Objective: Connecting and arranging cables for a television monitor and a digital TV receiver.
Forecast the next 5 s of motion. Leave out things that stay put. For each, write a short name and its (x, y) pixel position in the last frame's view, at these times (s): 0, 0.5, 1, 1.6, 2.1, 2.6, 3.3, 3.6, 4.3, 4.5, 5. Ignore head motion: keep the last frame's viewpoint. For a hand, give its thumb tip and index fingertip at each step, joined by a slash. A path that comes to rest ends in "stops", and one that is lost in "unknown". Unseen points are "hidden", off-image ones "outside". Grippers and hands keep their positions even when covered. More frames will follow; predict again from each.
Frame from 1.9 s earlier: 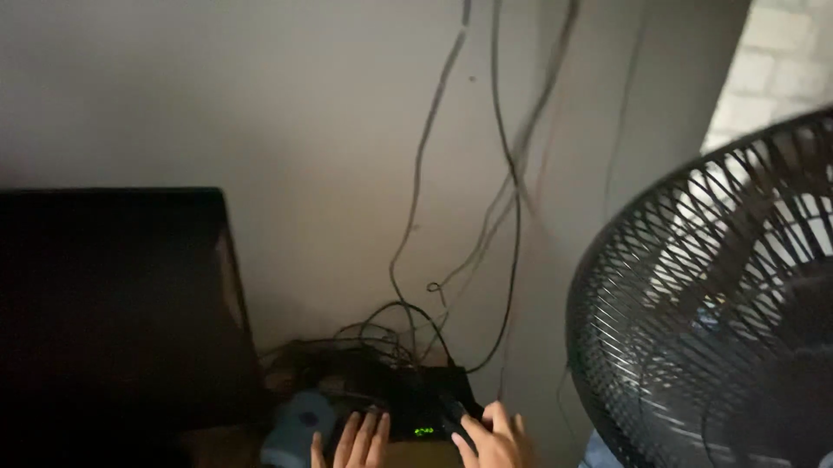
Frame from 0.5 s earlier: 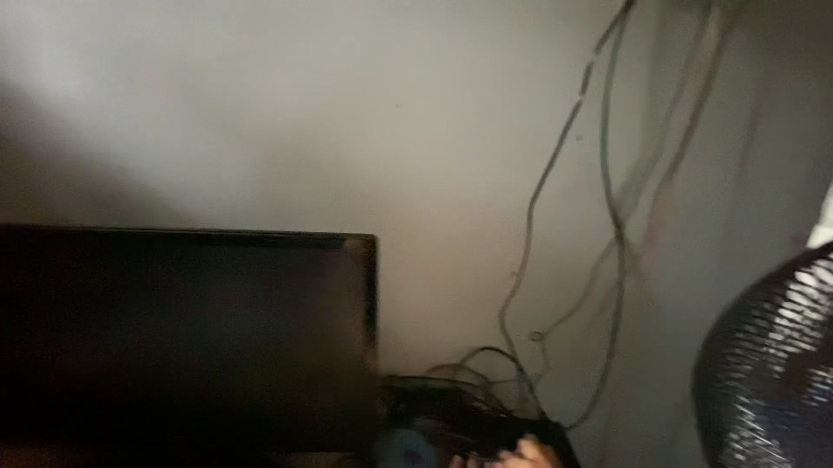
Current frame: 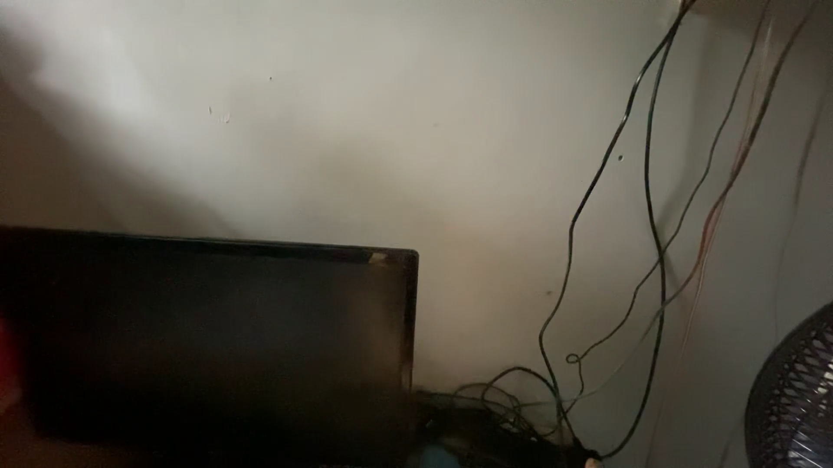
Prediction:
black cloth: hidden (563, 445) (560, 439) (552, 426) (548, 429) (541, 427) (558, 435) (545, 444) (551, 423) (544, 418) (540, 418)

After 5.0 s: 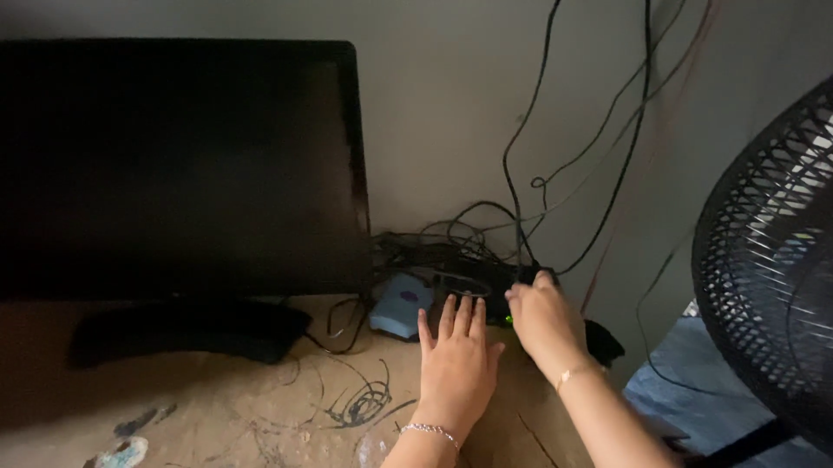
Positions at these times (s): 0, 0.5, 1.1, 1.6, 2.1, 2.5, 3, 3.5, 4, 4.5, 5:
black cloth: (531, 279) (527, 288) (534, 299) (544, 310) (546, 311) (536, 287) (538, 298) (542, 301) (543, 304) (561, 314) (572, 304)
right hand: (514, 293)/(517, 295) (511, 302)/(515, 307) (519, 314)/(525, 319) (525, 320)/(531, 324) (526, 325)/(531, 325) (521, 302)/(525, 306) (523, 309)/(531, 319) (526, 313)/(533, 319) (528, 313)/(534, 319) (545, 317)/(554, 309) (557, 308)/(561, 306)

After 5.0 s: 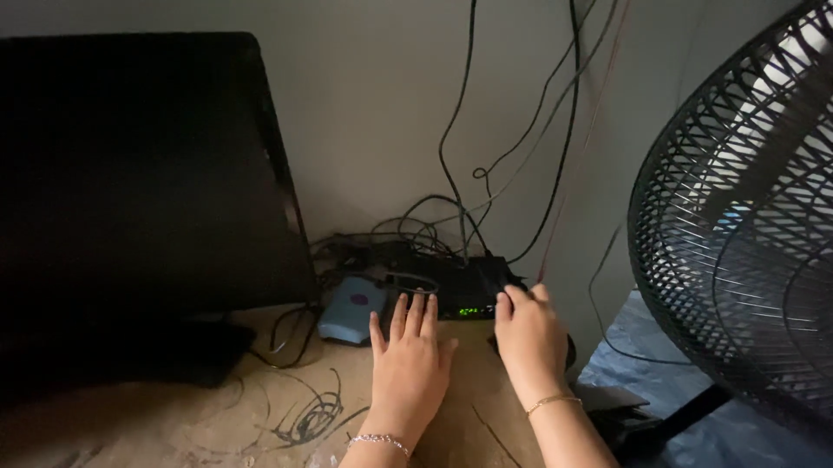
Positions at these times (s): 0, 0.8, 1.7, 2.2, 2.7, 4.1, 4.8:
black cloth: (514, 289) (505, 296) (507, 304) (509, 295) (504, 299) (504, 265) (490, 273)
right hand: (500, 294)/(505, 291) (488, 298)/(496, 298) (490, 306)/(495, 304) (493, 302)/(499, 295) (488, 304)/(494, 299) (496, 275)/(497, 271) (467, 289)/(466, 286)

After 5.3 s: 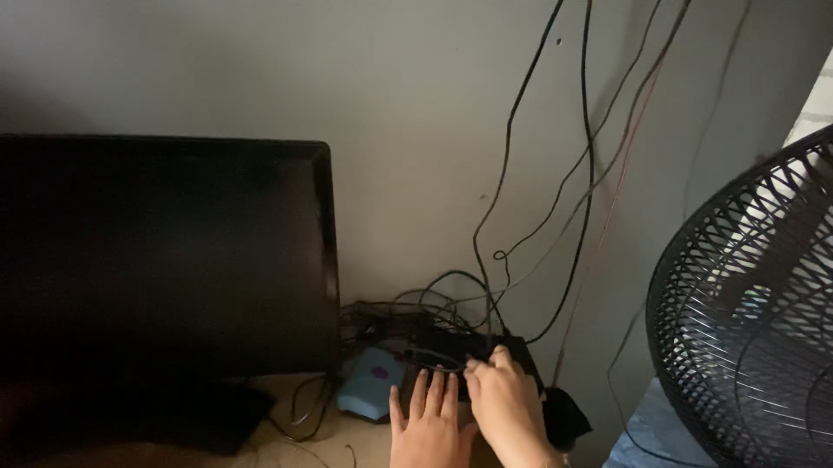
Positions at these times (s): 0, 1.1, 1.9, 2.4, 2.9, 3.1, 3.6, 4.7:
black cloth: (487, 354) (387, 367) (362, 362) (353, 353) (354, 366) (379, 399) (426, 421) (417, 424)
left hand: (473, 427)/(446, 376) (371, 421)/(346, 378) (337, 424)/(318, 369) (337, 426)/(313, 376) (339, 430)/(310, 377) (341, 428)/(320, 380) (351, 440)/(336, 382) (345, 440)/(343, 383)
right hand: (472, 375)/(473, 367) (380, 390)/(379, 375) (360, 381)/(350, 369) (357, 378)/(345, 365) (366, 397)/(346, 381) (384, 425)/(363, 400) (396, 432)/(399, 416) (396, 450)/(368, 432)

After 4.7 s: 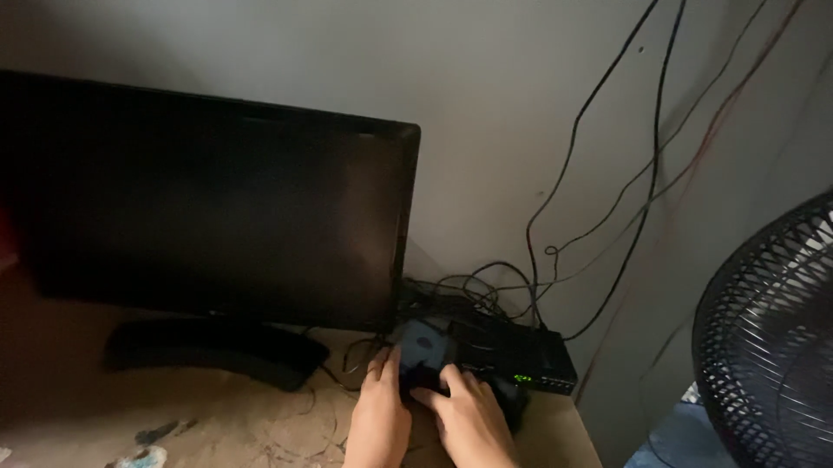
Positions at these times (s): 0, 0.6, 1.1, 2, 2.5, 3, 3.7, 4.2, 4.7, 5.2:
black cloth: (462, 387) (483, 395) (508, 406) (569, 388) (567, 387) (563, 383) (547, 382) (556, 383) (569, 434) (575, 431)
left hand: (395, 394)/(395, 344) (395, 403)/(398, 348) (402, 398)/(405, 338) (483, 397)/(482, 345) (490, 390)/(484, 346) (486, 391)/(486, 337) (492, 387)/(485, 344) (487, 395)/(486, 343) stops
right hand: (442, 407)/(416, 389) (452, 414)/(429, 394) (488, 416)/(470, 400) (545, 370)/(542, 360) (534, 370)/(534, 358) (538, 362)/(536, 349) (518, 371)/(515, 354) (522, 372)/(518, 356) (597, 418)/(599, 400) (566, 424)/(567, 399)

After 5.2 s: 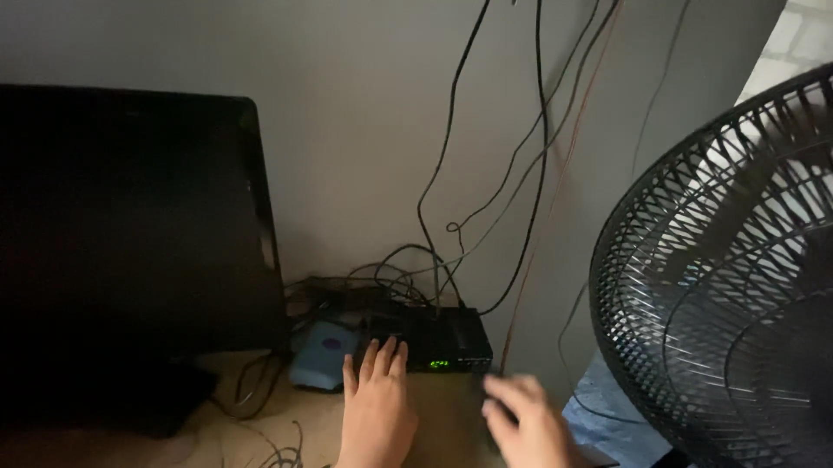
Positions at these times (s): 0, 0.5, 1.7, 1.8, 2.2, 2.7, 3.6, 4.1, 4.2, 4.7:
black cloth: (497, 409) (455, 324) (440, 329) (434, 334) (444, 335) (435, 337) (444, 335) (442, 335) (426, 340) (441, 340)
right hand: (488, 405)/(489, 378) (444, 334)/(444, 321) (426, 339)/(431, 327) (418, 341)/(422, 330) (431, 339)/(433, 331) (424, 344)/(427, 331) (430, 343)/(435, 331) (429, 342)/(434, 328) (412, 347)/(416, 334) (426, 346)/(429, 331)

